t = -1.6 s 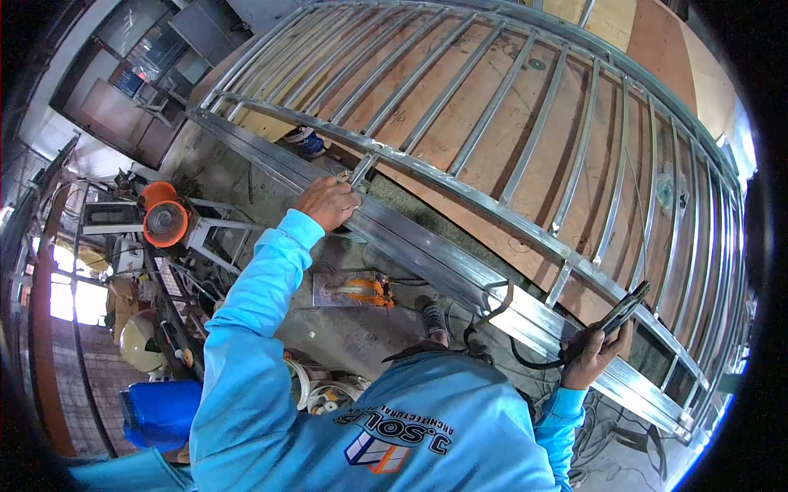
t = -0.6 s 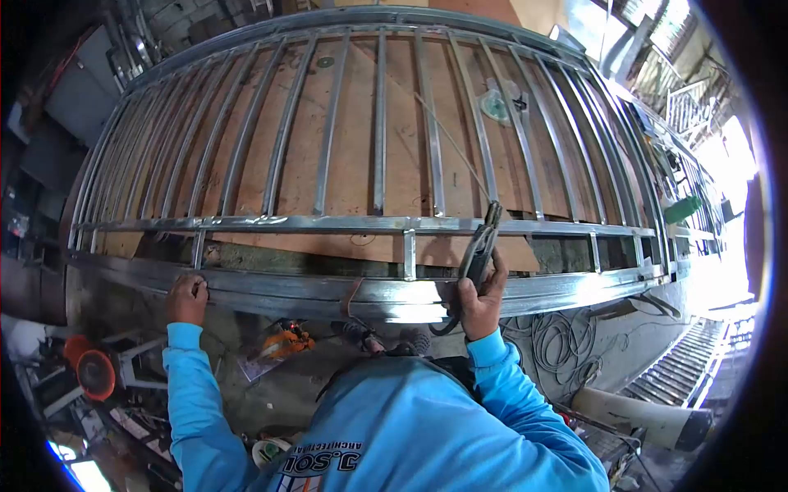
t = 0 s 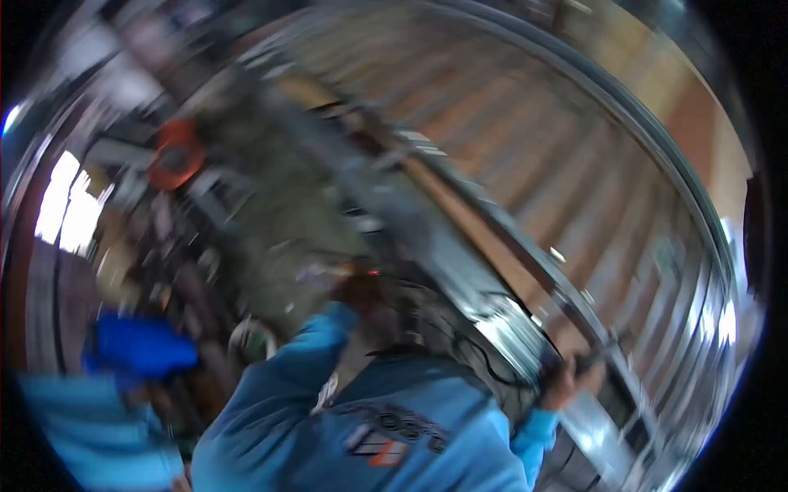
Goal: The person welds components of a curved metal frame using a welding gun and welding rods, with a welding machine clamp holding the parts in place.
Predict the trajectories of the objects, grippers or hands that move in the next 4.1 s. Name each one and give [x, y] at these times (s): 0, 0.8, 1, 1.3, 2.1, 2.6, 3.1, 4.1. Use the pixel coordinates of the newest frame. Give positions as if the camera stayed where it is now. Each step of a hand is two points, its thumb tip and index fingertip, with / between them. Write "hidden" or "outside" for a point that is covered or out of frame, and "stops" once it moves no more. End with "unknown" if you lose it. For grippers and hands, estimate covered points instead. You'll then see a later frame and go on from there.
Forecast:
black electrode holder with welding rod: [589, 359] hidden hidden hidden hidden hidden [572, 326] [574, 360]
left hand: [373, 293]/[372, 288] [377, 434]/[370, 433] [368, 436]/[363, 433] [367, 442]/[365, 441] outside outside unknown
right hand: [568, 357]/[579, 353] [429, 365]/[446, 323] [400, 375]/[412, 337] [363, 392]/[370, 360] [332, 424]/[337, 407] [533, 316]/[528, 308] [569, 318]/[560, 325] [561, 356]/[564, 348]

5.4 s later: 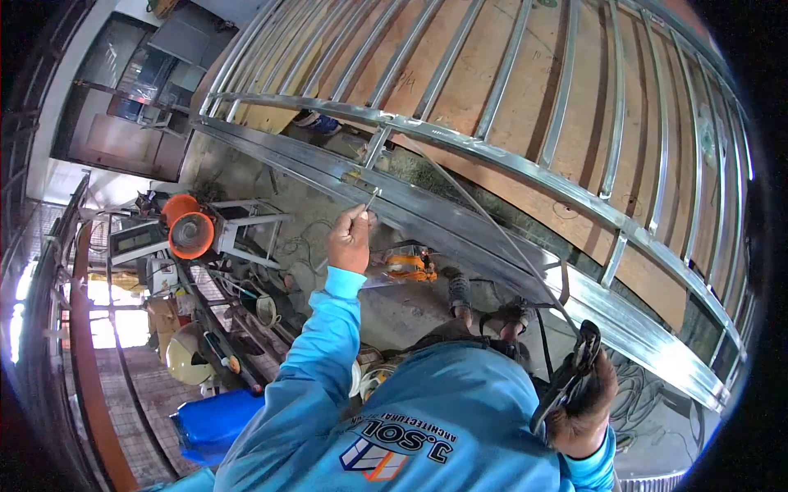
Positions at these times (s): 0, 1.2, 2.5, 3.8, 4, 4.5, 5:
black electrode holder with welding rod: [573, 369] [505, 333] [503, 324] [500, 327] [512, 330] [520, 339] [531, 356]
right hand: [549, 404]/[595, 351] [503, 368]/[521, 326] [495, 361]/[513, 317] [495, 365]/[510, 324] [502, 367]/[530, 325] [509, 373]/[537, 333] [517, 382]/[558, 338]

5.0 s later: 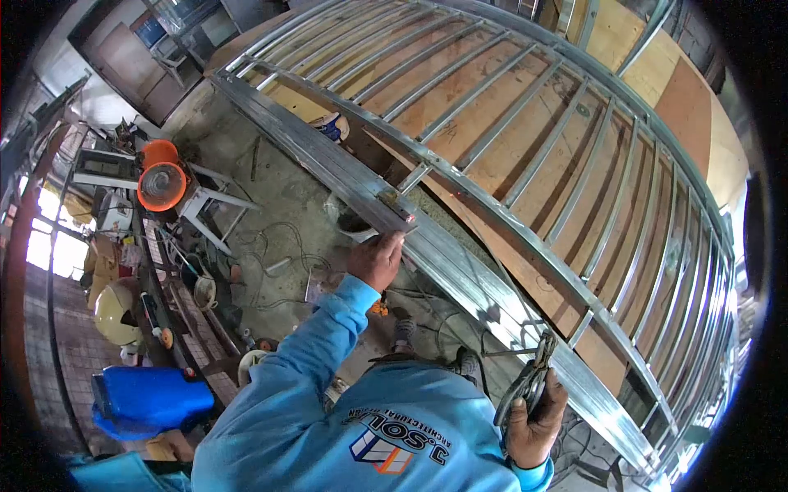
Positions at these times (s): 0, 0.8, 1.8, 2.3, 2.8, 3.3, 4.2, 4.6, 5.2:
black electrode holder with welding rod: [529, 381] [574, 415] hidden hidden hidden outside [640, 466] [674, 421] [668, 393]
left hand: [395, 236]/[394, 230] [460, 228]/[468, 220] unknown
right hand: [518, 400]/[551, 370] [518, 447]/[600, 412] unknown

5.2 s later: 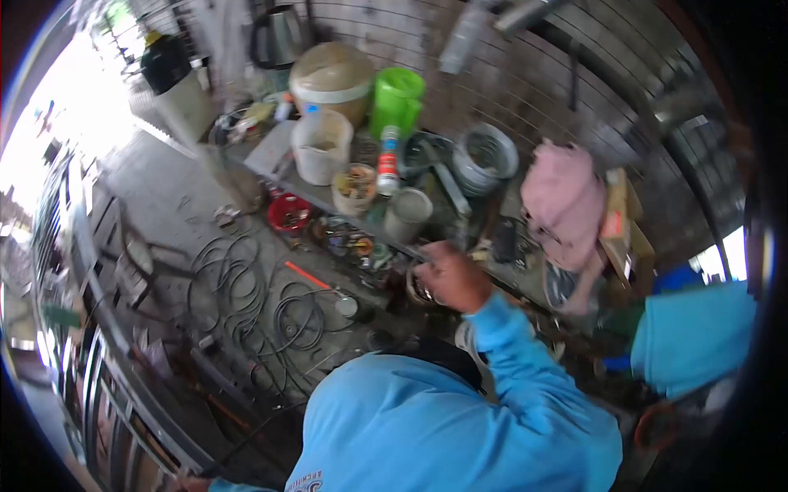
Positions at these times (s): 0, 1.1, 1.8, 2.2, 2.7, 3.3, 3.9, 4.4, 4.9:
black electrode holder with welding rod: [172, 483] outside outside outside outside outside outside outside [442, 405]
left hand: [172, 463]/[177, 469] [210, 481]/[205, 478] [200, 485]/[200, 484] [202, 491]/[204, 489] [203, 489]/[205, 490] outside outside [345, 485]/[353, 482] [426, 406]/[430, 401]
right hand: [420, 269]/[425, 250] [391, 294]/[385, 270] [289, 356]/[272, 344] [224, 442]/[204, 427] [162, 427]/[150, 419] [110, 396]/[105, 395] [146, 446]/[144, 452] outside outside

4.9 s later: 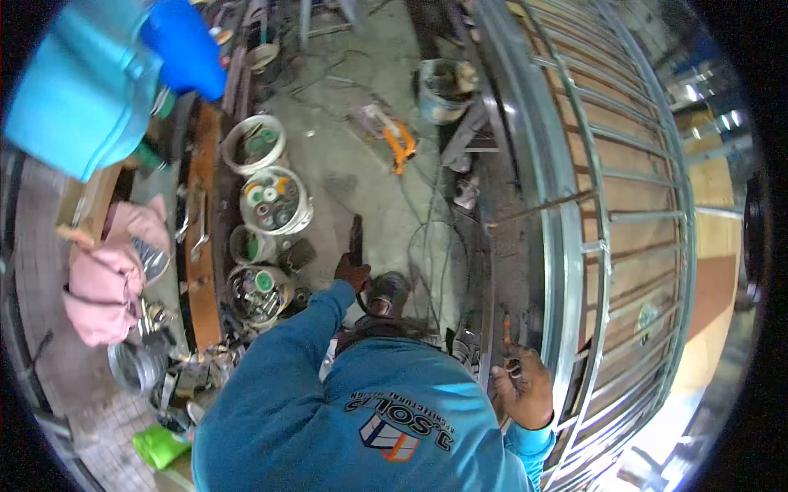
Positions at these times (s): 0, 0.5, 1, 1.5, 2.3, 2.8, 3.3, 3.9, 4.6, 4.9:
black electrode holder with welding rod: [356, 244] [358, 270] [358, 274] [319, 276] [293, 255] [336, 282] [399, 279] [473, 305] [658, 464] [622, 466]
dark welding glasses: hidden hidden hidden hidden hidden hidden hidden [394, 420] outside hidden
left hand: [365, 261]/[358, 258] [369, 292]/[353, 284] [370, 293]/[358, 282] [335, 286]/[325, 284] [307, 270]/[301, 266] [174, 381]/[162, 381] [148, 439]/[147, 437] [345, 465]/[326, 414] unknown
right hand: [496, 373]/[510, 351] [500, 384]/[514, 359] [513, 395]/[524, 374] [492, 387]/[499, 371] [315, 303]/[328, 282] [327, 255]/[328, 272] [379, 255]/[378, 249] [461, 378]/[450, 337] outside/[640, 455] [633, 470]/[653, 421]

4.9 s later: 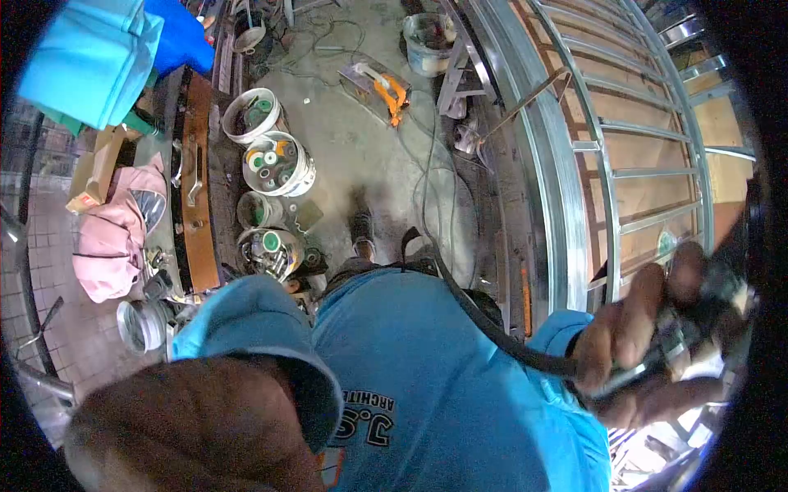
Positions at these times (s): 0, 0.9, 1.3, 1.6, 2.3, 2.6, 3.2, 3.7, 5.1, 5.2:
black electrode holder with welding rod: [683, 338] [635, 376] outside outside [513, 478] [546, 469] [558, 476] [564, 480] [544, 489] [548, 483]
right hand: [705, 337]/[705, 247] [603, 406]/[643, 381] outside outside [532, 438]/outside [555, 435]/[542, 485] [564, 449]/[556, 488] [571, 454]/[560, 491] [561, 466]/outside [560, 467]/outside

